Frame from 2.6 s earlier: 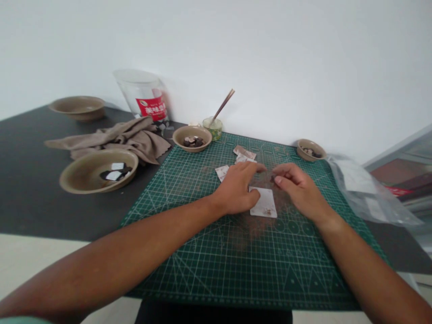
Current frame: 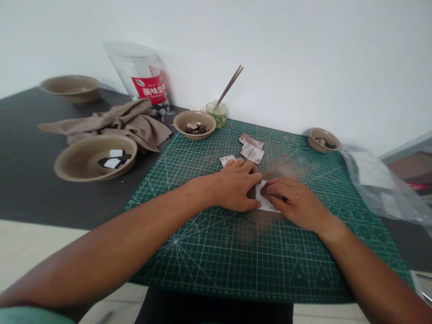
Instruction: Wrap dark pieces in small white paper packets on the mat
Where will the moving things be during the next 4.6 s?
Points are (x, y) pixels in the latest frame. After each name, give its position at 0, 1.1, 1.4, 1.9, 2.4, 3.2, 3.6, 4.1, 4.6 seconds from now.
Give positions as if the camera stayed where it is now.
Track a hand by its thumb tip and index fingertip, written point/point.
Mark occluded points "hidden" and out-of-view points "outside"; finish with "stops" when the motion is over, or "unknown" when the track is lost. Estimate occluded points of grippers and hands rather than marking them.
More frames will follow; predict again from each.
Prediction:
small dark piece: (263, 191) (267, 201) (265, 199) (269, 189) (268, 204) (272, 204) (272, 193) (267, 200) (264, 194)
right hand: (269, 196)/(264, 198) (269, 202)/(268, 208) (270, 200)/(267, 206) (271, 196)/(269, 200) (271, 204)/(268, 210) (274, 204)/(272, 209) (274, 197)/(272, 201) (271, 200)/(267, 205) (269, 200)/(268, 206)

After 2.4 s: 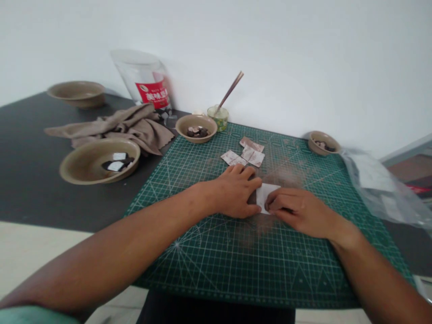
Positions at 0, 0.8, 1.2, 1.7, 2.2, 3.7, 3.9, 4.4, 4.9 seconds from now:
small dark piece: (267, 206) (271, 205) (271, 195) (267, 202) (264, 196) (264, 187) (270, 204) (264, 193) (273, 189)
right hand: (270, 206)/(267, 211) (273, 206)/(272, 211) (273, 199)/(271, 202) (270, 202)/(267, 207) (269, 202)/(268, 208) (272, 195)/(268, 196) (272, 203)/(269, 206) (273, 198)/(270, 200) (276, 198)/(275, 201)

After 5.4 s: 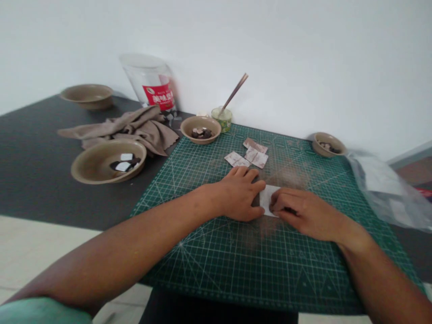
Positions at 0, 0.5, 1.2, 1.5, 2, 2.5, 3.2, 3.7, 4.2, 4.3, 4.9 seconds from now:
small dark piece: (272, 208) (267, 199) (270, 202) (278, 206) (265, 201) (274, 193) (270, 188) (271, 205) (271, 189) (278, 191) (276, 188)
right hand: (276, 208)/(275, 214) (275, 202)/(274, 206) (275, 203)/(273, 207) (278, 206)/(277, 211) (274, 203)/(271, 207) (275, 200)/(274, 203) (275, 197)/(274, 200) (274, 203)/(273, 208) (276, 196)/(275, 199) stops

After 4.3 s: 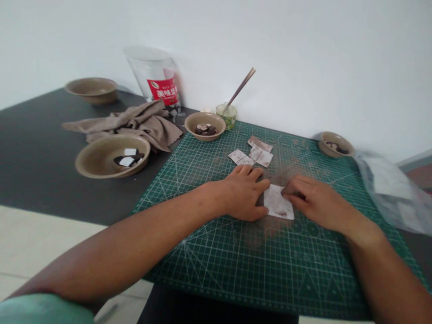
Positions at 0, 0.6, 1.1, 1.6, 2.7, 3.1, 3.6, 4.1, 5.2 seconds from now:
small dark piece: (284, 193) (283, 189) (274, 207) (283, 191) (274, 192) (274, 191) (282, 198) (274, 208) (275, 208)
right hand: (284, 200)/(285, 204) (283, 199)/(283, 202) (282, 205)/(279, 210) (285, 200)/(284, 203) (282, 201)/(280, 204) (281, 199)/(280, 202) (281, 204)/(281, 207) (280, 207)/(280, 211) (280, 209)/(279, 213)

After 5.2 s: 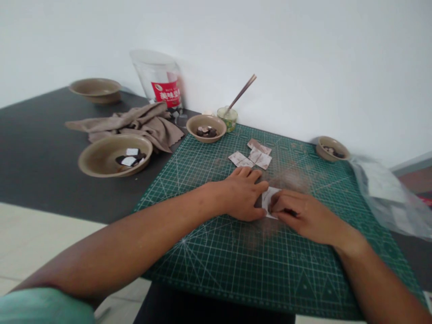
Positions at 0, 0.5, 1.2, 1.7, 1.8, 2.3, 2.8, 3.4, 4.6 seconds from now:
small dark piece: (271, 208) (272, 192) (267, 203) (280, 190) (281, 202) (271, 200) (277, 187) (276, 209) (269, 194)
right hand: (277, 208)/(275, 212) (279, 199)/(278, 203) (278, 206)/(274, 210) (282, 198)/(281, 203) (282, 204)/(281, 210) (280, 202)/(278, 206) (281, 197)/(281, 200) (280, 207)/(280, 210) (278, 201)/(277, 204)

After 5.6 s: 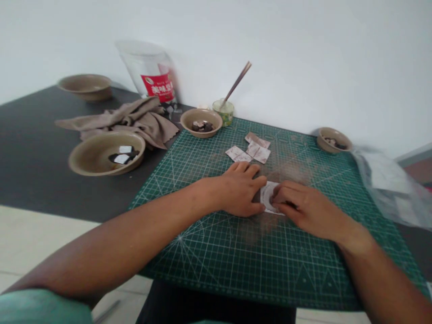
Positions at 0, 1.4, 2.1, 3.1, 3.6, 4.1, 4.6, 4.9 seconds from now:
small dark piece: (273, 200) (270, 203) (270, 203) (276, 202) (273, 186) (280, 194) (272, 195) (277, 201)

